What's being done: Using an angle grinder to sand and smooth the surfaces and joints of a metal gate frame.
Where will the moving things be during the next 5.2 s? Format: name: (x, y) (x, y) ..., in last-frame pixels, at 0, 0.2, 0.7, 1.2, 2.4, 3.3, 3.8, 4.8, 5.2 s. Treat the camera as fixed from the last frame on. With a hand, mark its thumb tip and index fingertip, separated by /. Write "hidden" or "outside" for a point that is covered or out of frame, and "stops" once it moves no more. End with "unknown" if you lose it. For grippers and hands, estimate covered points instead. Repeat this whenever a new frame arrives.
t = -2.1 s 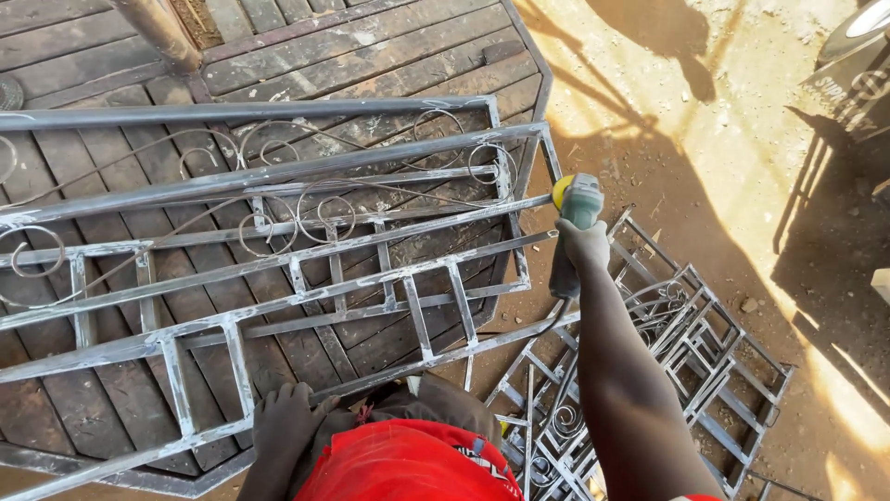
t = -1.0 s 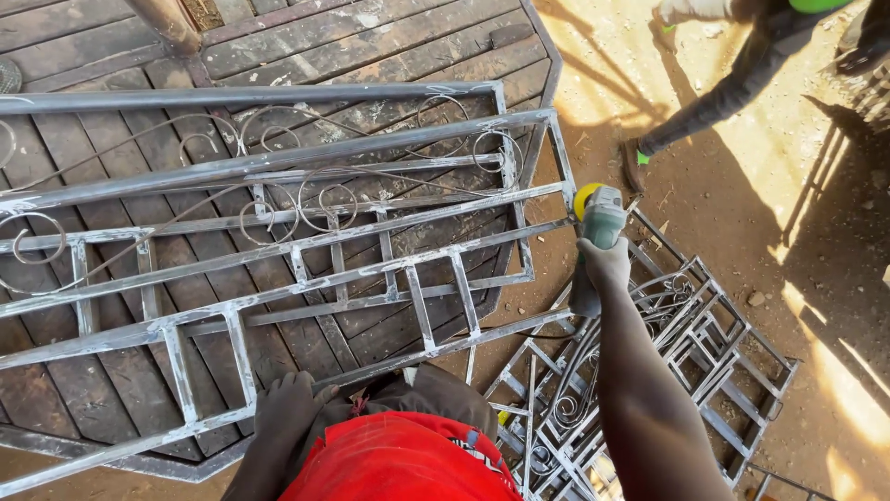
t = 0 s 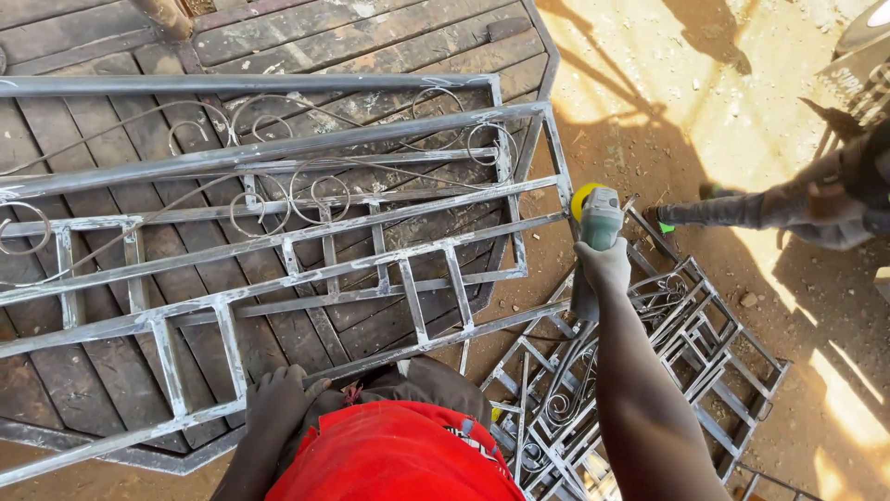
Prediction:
green angle grinder with yellow disc: (598, 237) (601, 241) (600, 229) (588, 197) (474, 271) (468, 275) (501, 280) (492, 286) (518, 361)
right hand: (579, 248)/(601, 246) (583, 254)/(605, 252) (581, 241)/(603, 238) (569, 210)/(593, 209) (470, 301)/(491, 285) (455, 307)/(482, 289) (486, 311)/(508, 292) (468, 314)/(495, 298) (503, 395)/(520, 371)

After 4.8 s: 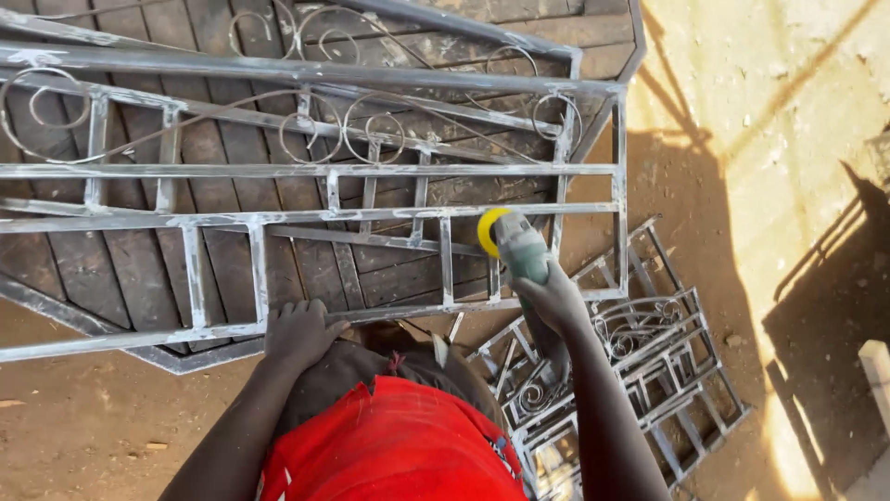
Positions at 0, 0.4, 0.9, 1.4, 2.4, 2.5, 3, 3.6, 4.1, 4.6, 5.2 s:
green angle grinder with yellow disc: (528, 264) (536, 343) (515, 358) (513, 366) (483, 314) (481, 323) (494, 339) (478, 343) (502, 349) (553, 348) (587, 362)
metal gate frame with scrollwork: (309, 174) (310, 176) (310, 176) (308, 174) (307, 173) (309, 174) (310, 174) (310, 173) (311, 172) (293, 150) (266, 125)
left hand: (343, 318)/(321, 317) (345, 322)/(321, 321) (342, 323)/(317, 318) (339, 324)/(315, 320) (340, 322)/(315, 318) (340, 323)/(315, 318) (341, 321)/(315, 317) (341, 320)/(315, 317) (343, 320)/(317, 316) (307, 305)/(284, 298) (266, 284)/(243, 274)
right hand: (500, 286)/(527, 277) (515, 373)/(533, 354) (481, 378)/(510, 373) (479, 382)/(507, 375) (466, 343)/(492, 325) (467, 351)/(492, 329) (473, 366)/(503, 351) (465, 375)/(493, 358) (485, 381)/(514, 369) (523, 368)/(551, 364) (554, 368)/(580, 375)

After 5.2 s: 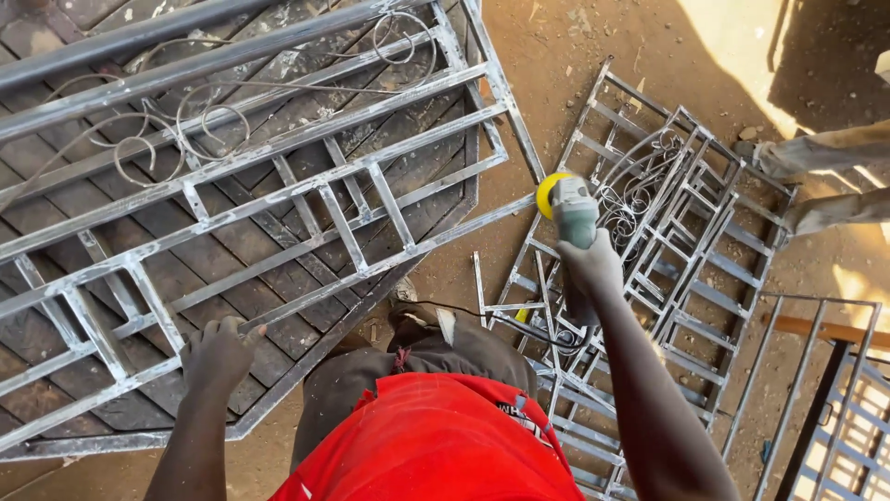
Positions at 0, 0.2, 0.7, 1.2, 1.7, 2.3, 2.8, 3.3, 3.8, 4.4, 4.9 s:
green angle grinder with yellow disc: (577, 230) (563, 240) (550, 263) (549, 231) (521, 127) (524, 108) (523, 118) (516, 105) (429, 101) (493, 97) (357, 173)
metal gate frame with scrollwork: (174, 191) (174, 188) (179, 213) (174, 230) (169, 233) (178, 236) stops
left hand: (264, 325)/(244, 327) (280, 316)/(259, 313) (318, 328)/(304, 329) (302, 356)/(290, 352) stops
right hand: (549, 253)/(579, 245) (533, 268)/(562, 258) (524, 287)/(552, 280) (526, 242)/(549, 241) (502, 132)/(530, 135) (502, 124)/(529, 121) (498, 127)/(527, 126) (487, 123)/(528, 119) (419, 127)/(449, 115) (465, 117)/(507, 107) (352, 203)/(377, 174)

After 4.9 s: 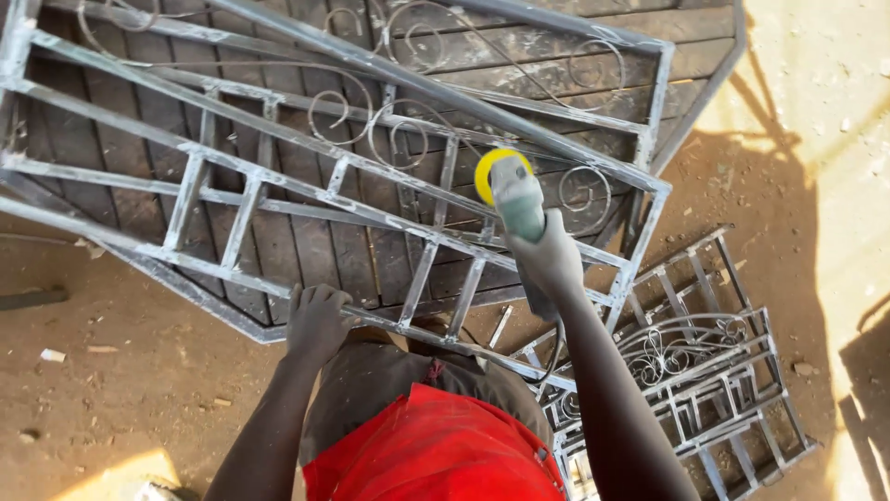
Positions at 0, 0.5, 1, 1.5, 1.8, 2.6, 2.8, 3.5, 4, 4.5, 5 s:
green angle grinder with yellow disc: (523, 216) (524, 273) (463, 301) (453, 296) (458, 294) (426, 280) (423, 281) (469, 289) (600, 373) outside (442, 356)
metal gate frame with scrollwork: (327, 156) (322, 156) (329, 156) (329, 156) (329, 156) (329, 156) (329, 156) (324, 162) (340, 151) (323, 141) (364, 79)
left hand: (360, 317)/(350, 304) (362, 321)/(352, 307) (355, 349)/(345, 356) (342, 348)/(332, 354) (366, 350)/(356, 359) (453, 326)/(456, 363) (450, 327)/(446, 369) (387, 330)/(388, 334) (295, 306)/(286, 289) (274, 255)/(202, 222) (303, 76)/(212, 4)
right hand: (505, 238)/(536, 226) (497, 296)/(533, 289) (449, 331)/(474, 308) (435, 327)/(467, 308) (442, 326)/(476, 314) (421, 304)/(458, 299) (420, 306)/(455, 302) (442, 314)/(481, 302) (596, 375)/(576, 367) outside (430, 375)/(421, 343)

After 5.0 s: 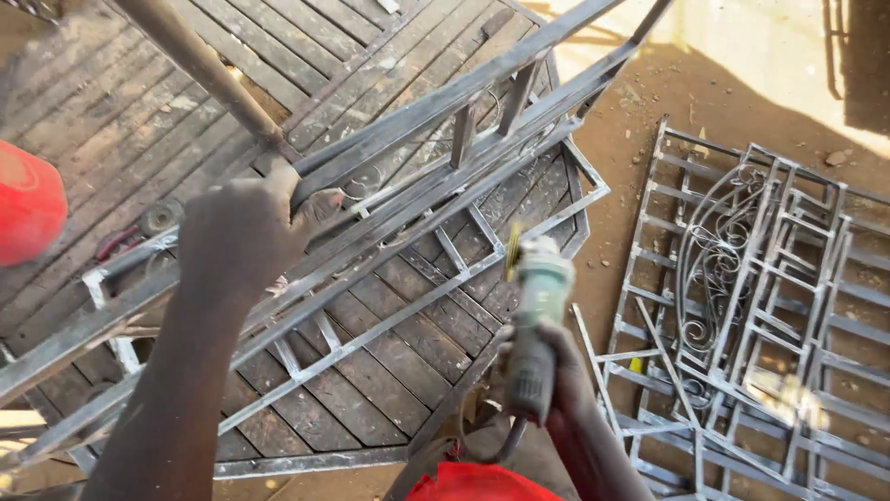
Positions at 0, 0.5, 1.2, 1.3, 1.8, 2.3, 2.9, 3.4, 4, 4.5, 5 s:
green angle grinder with yellow disc: (538, 313) (483, 284) (475, 280) (471, 281) (457, 266) (460, 265) (452, 246) (352, 301) (363, 282) (312, 289) (348, 313)
metal gate frame with scrollwork: (355, 216) (409, 236) (409, 229) (402, 230) (386, 233) (376, 230) (344, 237) (317, 252) (338, 227) (323, 222) (324, 236)
left hand: (344, 202)/(281, 207) (389, 278)/(337, 294) (386, 295)/(337, 301) (385, 291)/(331, 298) (382, 279)/(334, 270) (371, 269)/(322, 265) (365, 242)/(321, 241) (327, 195)/(313, 186) (94, 265)/(106, 268) (99, 287)/(108, 313) (128, 307)/(117, 329)
right hand: (542, 327)/(519, 321) (459, 319)/(480, 293) (454, 309)/(474, 282) (450, 304)/(472, 275) (436, 291)/(463, 254) (442, 290)/(466, 251) (425, 269)/(455, 248) (346, 353)/(374, 297) (348, 322)/(376, 286) (304, 338)/(333, 280) (334, 367)/(360, 307)

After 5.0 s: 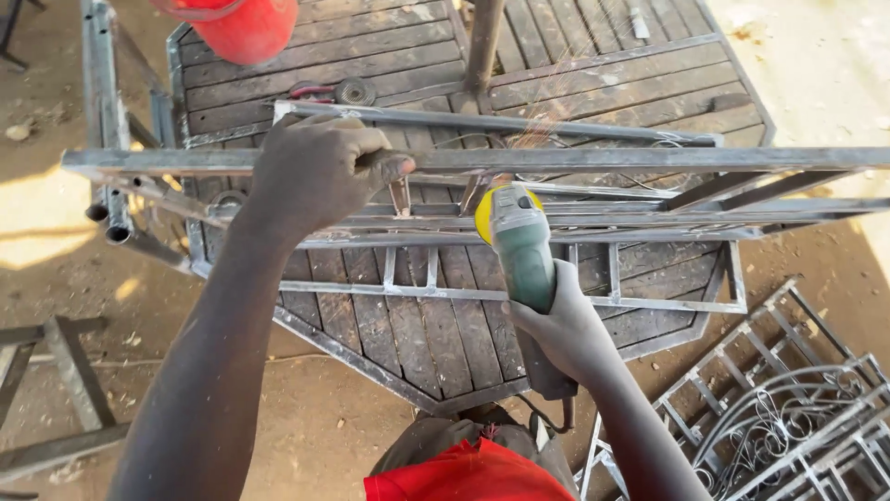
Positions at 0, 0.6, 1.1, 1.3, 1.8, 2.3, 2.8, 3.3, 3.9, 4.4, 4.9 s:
green angle grinder with yellow disc: (528, 276) (455, 310) (409, 311) (375, 324) (235, 294) (238, 279) (210, 293) (345, 327) (275, 292) (347, 297) (425, 290)
metal gate frame with scrollwork: (494, 195) (465, 195) (371, 194) (343, 193) (324, 192) (291, 197) (292, 196) (305, 198) (325, 189) (326, 185) (419, 186)
left hand: (406, 165)/(377, 175) (332, 164)/(331, 152) (207, 180)/(214, 163) (197, 182)/(216, 169) (186, 179)/(225, 152) (192, 180)/(226, 159) (192, 175)/(219, 154) (191, 177)/(212, 160) (192, 151)/(217, 131) (193, 152)/(214, 137) (202, 139)/(215, 138)
right hand: (498, 312)/(532, 276) (436, 333)/(457, 315) (377, 332)/(415, 314) (341, 360)/(384, 324) (205, 337)/(264, 292) (203, 308)/(261, 283) (177, 323)/(227, 288) (311, 352)/(349, 325) (245, 325)/(285, 300) (318, 319)/(358, 296) (398, 310)/(434, 290)

